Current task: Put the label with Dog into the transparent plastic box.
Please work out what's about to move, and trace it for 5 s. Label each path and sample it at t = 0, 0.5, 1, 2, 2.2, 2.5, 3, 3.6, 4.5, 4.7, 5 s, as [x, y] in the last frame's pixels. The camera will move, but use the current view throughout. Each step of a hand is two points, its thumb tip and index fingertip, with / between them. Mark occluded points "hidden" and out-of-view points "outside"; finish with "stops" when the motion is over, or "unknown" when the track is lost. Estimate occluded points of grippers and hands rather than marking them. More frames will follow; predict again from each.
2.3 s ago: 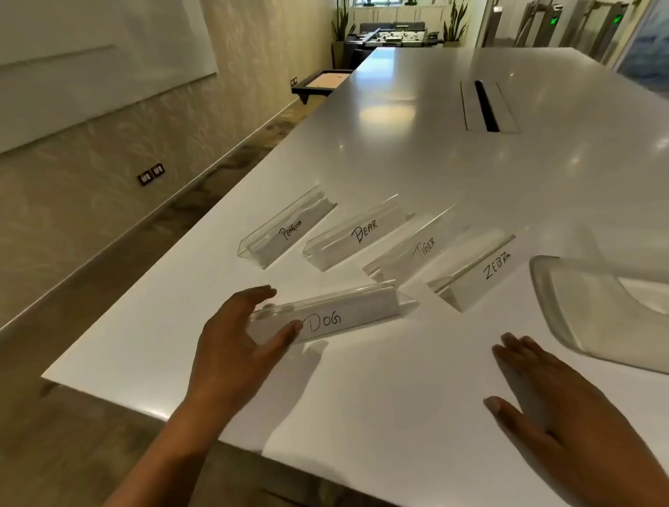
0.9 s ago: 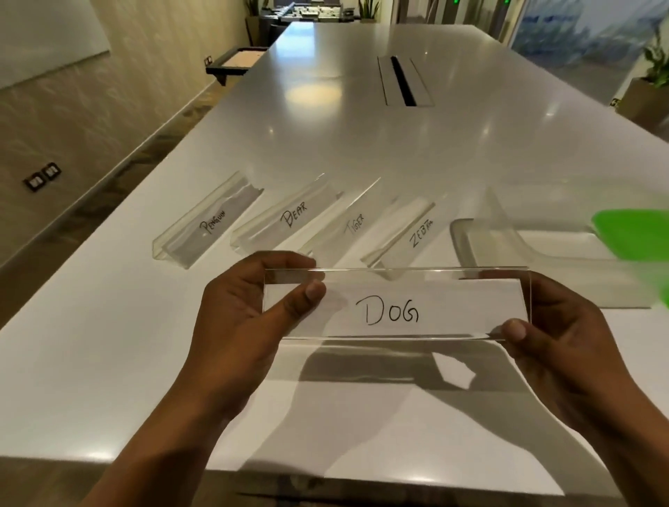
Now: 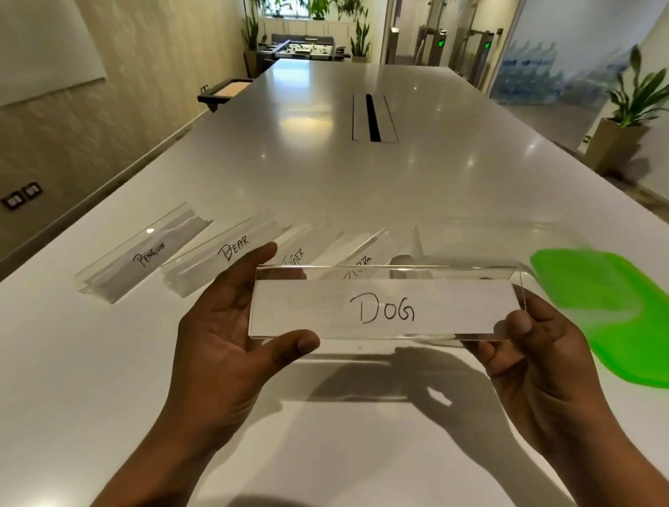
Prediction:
clear label holder marked Dog: [387, 305] [355, 291] [366, 294] [407, 322] [415, 321] [471, 264] [515, 238] [491, 269] [482, 281] stops
left hand: [319, 334]/[277, 244] [286, 308]/[264, 231] [304, 313]/[278, 238] [355, 369]/[327, 268] [358, 381]/[313, 234] [330, 398]/[314, 290] [320, 406]/[320, 327] [322, 408]/[323, 329] [321, 404]/[319, 325] [329, 402]/[320, 342] [332, 394]/[317, 349]
right hand: [498, 315]/[492, 291] [473, 310]/[466, 298] [540, 228]/[508, 204] [413, 366]/[391, 272] [421, 364]/[398, 269] [472, 308]/[452, 224] [514, 271]/[502, 218] [496, 291]/[476, 251] [480, 298]/[465, 262] stops

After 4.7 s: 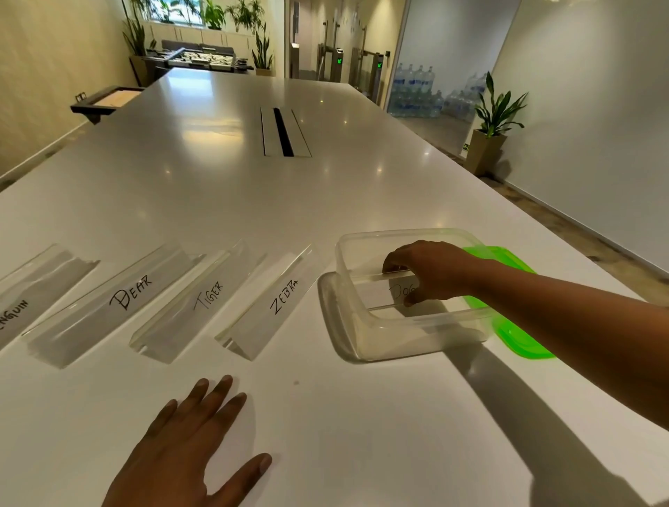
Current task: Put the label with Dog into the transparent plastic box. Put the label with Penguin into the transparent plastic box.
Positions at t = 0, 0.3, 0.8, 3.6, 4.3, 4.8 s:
clear label holder marked Penguin: [23, 299] [23, 299] [23, 299] hidden outside [142, 394]
right hand: [404, 305]/[385, 272] [404, 303]/[387, 272] [387, 259]/[382, 237] unknown

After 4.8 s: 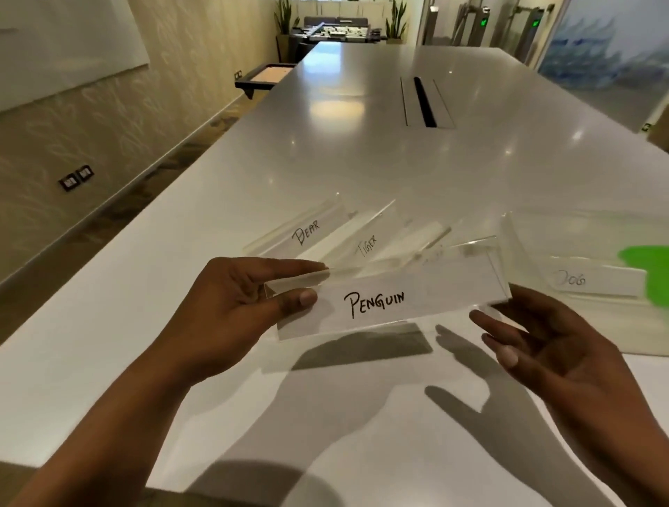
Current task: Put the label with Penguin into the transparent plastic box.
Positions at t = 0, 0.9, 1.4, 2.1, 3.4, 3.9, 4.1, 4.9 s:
clear label holder marked Penguin: [385, 296] [488, 307] [499, 295] [496, 289] [558, 330] [587, 325] [637, 277] [632, 274]
left hand: [313, 298]/[323, 267] [393, 335]/[377, 244] [403, 319]/[384, 242] [404, 317]/[382, 238] [453, 361]/[430, 264] [463, 368]/[422, 239] [435, 373]/[422, 297] [422, 375]/[402, 350]
right hand: [505, 363]/[501, 290] [641, 352]/[571, 295] [663, 334]/[578, 283] [654, 327]/[572, 277] [571, 366]/[542, 278] [597, 369]/[567, 287] [644, 322]/[609, 240] [640, 290]/[624, 257]

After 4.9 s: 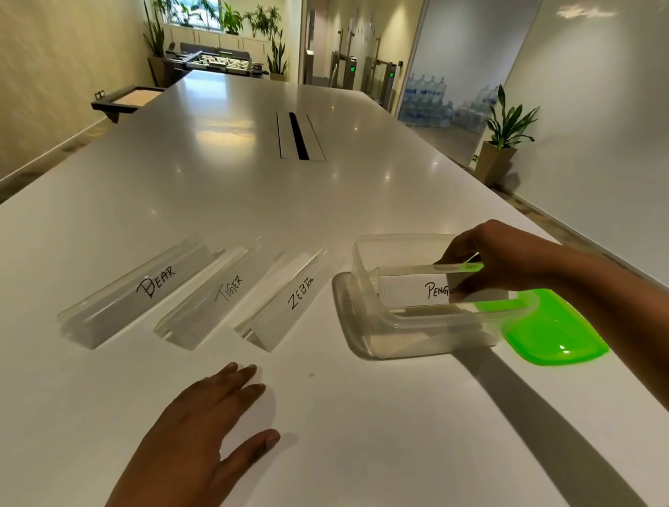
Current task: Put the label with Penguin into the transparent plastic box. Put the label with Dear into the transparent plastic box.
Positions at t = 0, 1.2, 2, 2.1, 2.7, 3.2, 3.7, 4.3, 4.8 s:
clear label holder marked Penguin: [444, 287] [434, 325] [429, 330] stops
clear label holder marked Dear (Bear): [146, 286] [146, 286] [146, 286] [146, 286] [146, 286] [146, 286] [149, 280] [133, 266] [180, 277]
left hand: [277, 428]/[268, 398] [278, 431]/[267, 398] [279, 435]/[271, 390] [279, 434]/[271, 390] [270, 435]/[267, 375] [144, 315]/[146, 297] [103, 296]/[88, 279] [80, 288]/[81, 287] [89, 309]/[98, 284]
right hand: [454, 299]/[441, 273] [434, 318]/[424, 307] [425, 251]/[427, 240] [415, 263]/[421, 252] [293, 416]/[302, 346] [295, 418]/[296, 350] [294, 407]/[319, 368] [291, 399]/[316, 371] [290, 431]/[288, 359]

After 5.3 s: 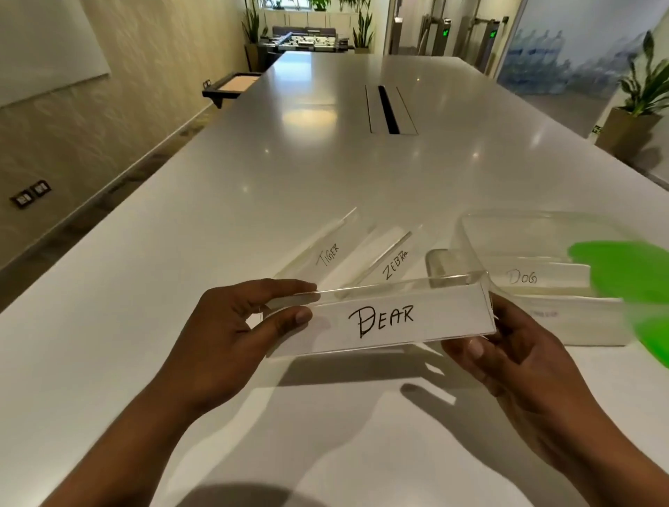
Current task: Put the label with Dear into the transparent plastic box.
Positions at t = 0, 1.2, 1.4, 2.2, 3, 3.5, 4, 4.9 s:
clear label holder marked Dear (Bear): [382, 316] [423, 312] [425, 313] [424, 316] [484, 368] [579, 242] [571, 240] [534, 271]
left hand: [305, 313]/[317, 289] [347, 357]/[309, 255] [349, 357]/[310, 255] [349, 357]/[313, 259] [403, 415]/[369, 292] [377, 396]/[368, 341] [370, 394]/[364, 352] [371, 397]/[365, 348]
right hand: [460, 352]/[456, 292] [560, 351]/[519, 304] [571, 366]/[525, 312] [607, 269]/[592, 214] [487, 362]/[470, 323] [593, 246]/[566, 215] [580, 239]/[564, 216] [533, 270]/[521, 253]

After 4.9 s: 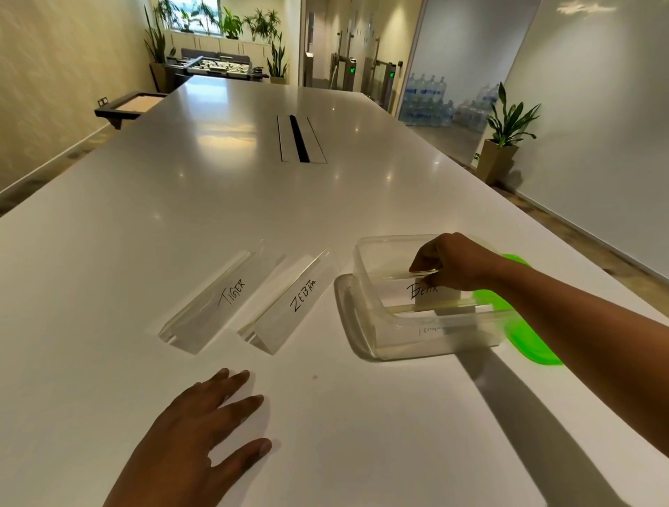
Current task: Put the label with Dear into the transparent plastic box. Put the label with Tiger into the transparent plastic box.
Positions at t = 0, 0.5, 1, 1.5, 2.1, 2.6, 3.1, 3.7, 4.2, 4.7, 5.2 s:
clear label holder marked Tiger: [224, 296] [224, 296] [224, 296] [224, 296] [224, 296] [226, 291] [194, 285] [204, 348] [273, 376] [308, 372] [322, 338]
left hand: [267, 450]/[271, 389] [273, 446]/[269, 398] [266, 442]/[267, 387] [263, 438]/[264, 379] [213, 319]/[200, 290] [200, 316]/[182, 298] [146, 318]/[132, 296] [115, 397]/[124, 352] [177, 410]/[184, 364] [205, 403]/[212, 338] [220, 400]/[197, 291]
right hand: [425, 286]/[414, 271] [412, 242]/[411, 231] [318, 386]/[317, 354] [296, 405]/[307, 344] [294, 410]/[304, 351] [299, 409]/[303, 352] [301, 409]/[303, 354] [335, 385]/[312, 357] [357, 391]/[352, 326] [398, 414]/[375, 324] [420, 362]/[398, 303]

